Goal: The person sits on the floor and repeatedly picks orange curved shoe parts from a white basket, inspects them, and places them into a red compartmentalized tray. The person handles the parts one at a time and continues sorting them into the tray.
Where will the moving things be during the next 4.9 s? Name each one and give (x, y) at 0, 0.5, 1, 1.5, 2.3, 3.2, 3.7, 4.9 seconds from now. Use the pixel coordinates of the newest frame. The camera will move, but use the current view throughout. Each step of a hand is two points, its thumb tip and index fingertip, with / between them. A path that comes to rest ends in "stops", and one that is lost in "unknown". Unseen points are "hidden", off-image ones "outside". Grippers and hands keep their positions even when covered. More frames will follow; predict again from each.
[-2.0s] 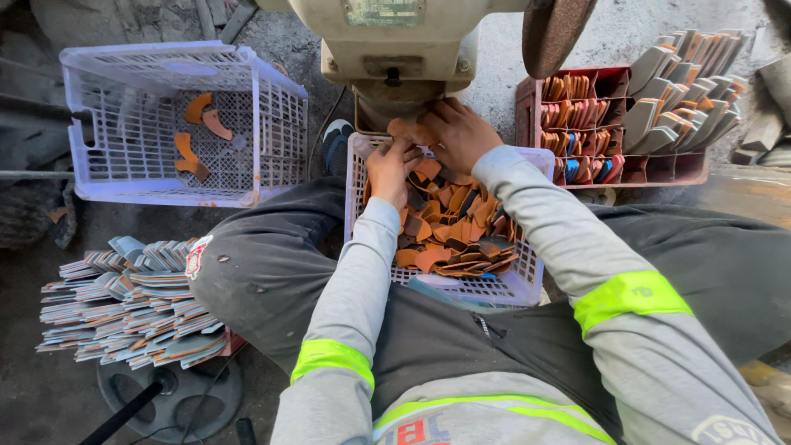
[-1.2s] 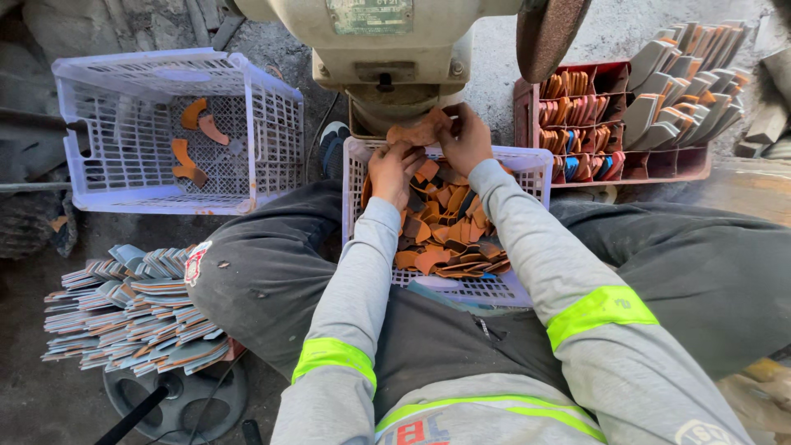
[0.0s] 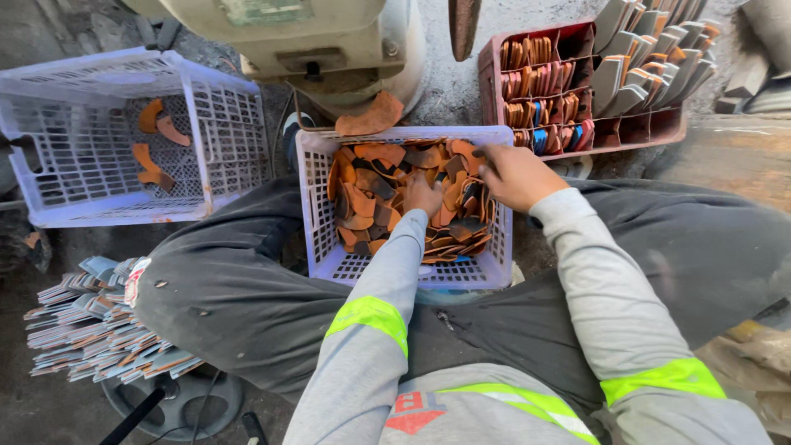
orange curved shoe part: hidden hidden hidden (445, 191) (409, 191) (411, 168) (399, 167) (448, 146)
left hand: (438, 170)/(419, 162) (442, 182)/(437, 172) (440, 171)/(439, 154) (402, 165)/(398, 165) (386, 171)/(399, 169) (385, 149)/(394, 136) (376, 143)/(387, 128) (399, 155)/(420, 151)
right hand: (484, 169)/(483, 154) (467, 174)/(463, 164) (452, 183)/(465, 164) (448, 187)/(455, 166) (417, 215)/(414, 186) (430, 182)/(412, 156) (413, 207)/(400, 160) (461, 148)/(455, 128)

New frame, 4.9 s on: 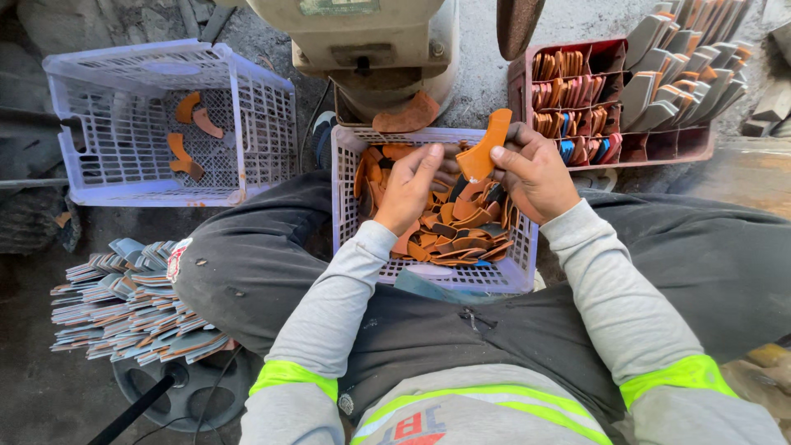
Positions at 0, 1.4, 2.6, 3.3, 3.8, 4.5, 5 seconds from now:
orange curved shoe part: (486, 147) (462, 165) (435, 157) (499, 143) (635, 78) (622, 83) (607, 93)
left hand: (436, 153)/(455, 152) (452, 173)/(456, 159) (415, 141)/(424, 117) (469, 178)/(452, 144) (468, 193)/(463, 173) (475, 209)/(474, 187) (475, 240)/(475, 219)
right hand: (499, 150)/(493, 131) (468, 164)/(480, 161) (447, 196)/(448, 169) (503, 148)/(515, 143) (637, 78)/(650, 76) (620, 87)/(634, 88) (601, 103)/(613, 101)

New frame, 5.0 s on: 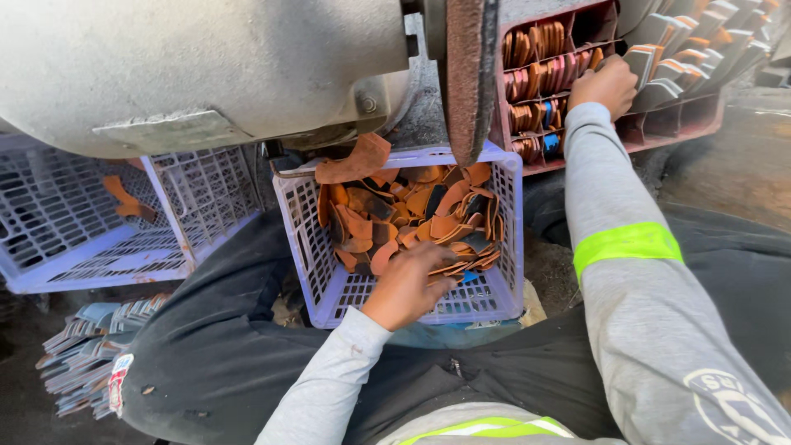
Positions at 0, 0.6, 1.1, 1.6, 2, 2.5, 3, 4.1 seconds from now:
bunch of orange shoe parts: hidden hidden hidden (456, 168) (464, 220) (375, 228) (368, 236) (369, 217)
left hand: (452, 286)/(451, 259) (386, 221)/(384, 221) (446, 195)/(406, 175) (480, 173)/(458, 162) (456, 244)/(466, 215) (359, 239)/(366, 223) (368, 264)/(369, 229) (372, 230)/(372, 231)
right hand: (589, 71)/(603, 67) (604, 54)/(612, 42) (534, 203)/(539, 171) (515, 206)/(513, 163) (513, 196)/(512, 156) (477, 206)/(473, 176) (454, 204)/(455, 179) (473, 213)/(484, 191)

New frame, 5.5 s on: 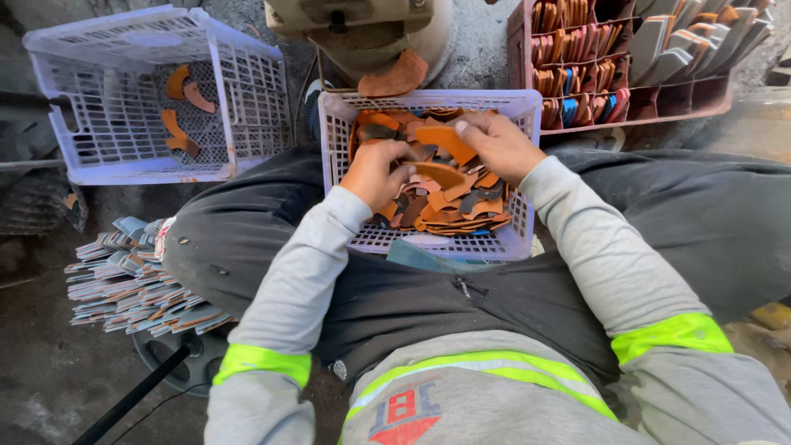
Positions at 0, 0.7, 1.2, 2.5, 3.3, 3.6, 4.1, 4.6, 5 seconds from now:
orange curved shoe part: (446, 140) (422, 125) (416, 127) (363, 140) hidden hidden hidden hidden hidden
orange curved shoe part: (438, 173) (418, 126) (414, 129) (362, 143) hidden hidden hidden hidden hidden
orange curved shoe part: hidden hidden hidden hidden (432, 143) (453, 118) (433, 130) (447, 130) (443, 136)
orange curved shoe part: hidden hidden hidden hidden hidden (422, 141) (428, 130) (443, 130) (439, 136)
left hand: (412, 169)/(411, 159) (402, 115)/(406, 96) (406, 113)/(408, 91) (364, 113)/(372, 102) (387, 178)/(374, 166) (410, 153)/(415, 139) (427, 147)/(432, 132) (433, 150)/(434, 138) (423, 127)/(428, 122)
right hand: (457, 126)/(445, 130) (431, 156)/(432, 129) (429, 165)/(426, 130) (399, 152)/(394, 130) (432, 131)/(437, 123) (452, 120)/(451, 113) (437, 155)/(432, 121) (446, 132)/(439, 114) (456, 130)/(443, 124)

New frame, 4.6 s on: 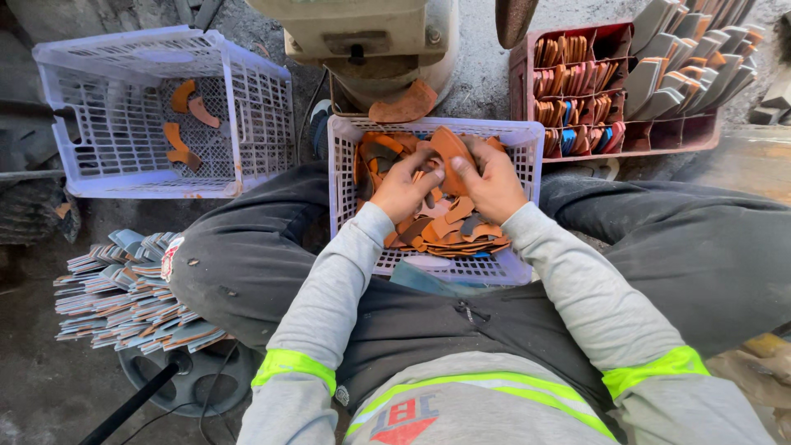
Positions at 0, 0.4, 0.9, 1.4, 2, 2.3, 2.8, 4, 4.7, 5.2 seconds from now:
orange curved shoe part: (454, 158) (450, 164) (459, 148) (445, 156) (428, 156) (421, 151) (426, 159) (437, 159) (428, 159) (427, 158)
orange curved shoe part: (450, 158) (446, 164) (435, 155) (441, 156) (425, 156) (419, 151) (423, 160) (432, 159) (426, 159) (424, 160)
left hand: (440, 177)/(440, 165) (431, 155)/(435, 149) (420, 141)/(425, 140) (423, 147)/(432, 142) (403, 128)/(417, 112) (393, 122)/(412, 107) (399, 125)/(409, 119) (420, 140)/(430, 133) (394, 122)/(452, 123) (399, 126)/(436, 122)
right hand: (454, 161)/(447, 143) (464, 159)/(450, 153) (471, 147)/(465, 130) (449, 159)/(453, 129) (436, 182)/(445, 163) (431, 192)/(443, 165) (437, 193)/(438, 176) (430, 191)/(440, 163) (423, 189)/(446, 161) (430, 188)/(444, 151)

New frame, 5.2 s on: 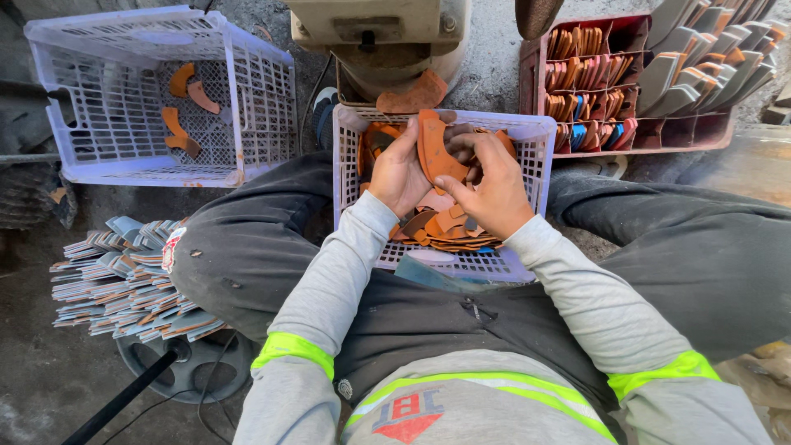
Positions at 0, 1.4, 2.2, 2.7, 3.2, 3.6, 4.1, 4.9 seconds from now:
orange curved shoe part: (436, 151) (437, 163) (449, 154) (470, 160) (469, 155) (473, 155) (500, 140) (644, 72)
orange curved shoe part: (434, 152) (433, 164) (447, 154) (467, 160) (467, 155) (471, 154) (497, 140) (641, 73)
left hand: (408, 116)/(446, 113) (422, 121)/(443, 144) (463, 164)/(451, 147) (467, 181)/(464, 152) (470, 177)/(462, 158) (478, 173)/(469, 155) (489, 184)/(472, 130) (478, 189)/(472, 163)
right hand: (439, 181)/(455, 144) (448, 195)/(453, 155) (466, 161)/(475, 162) (478, 151)/(482, 144) (477, 161)/(471, 137) (485, 156)/(482, 130) (521, 125)/(535, 122) (677, 34)/(692, 34)

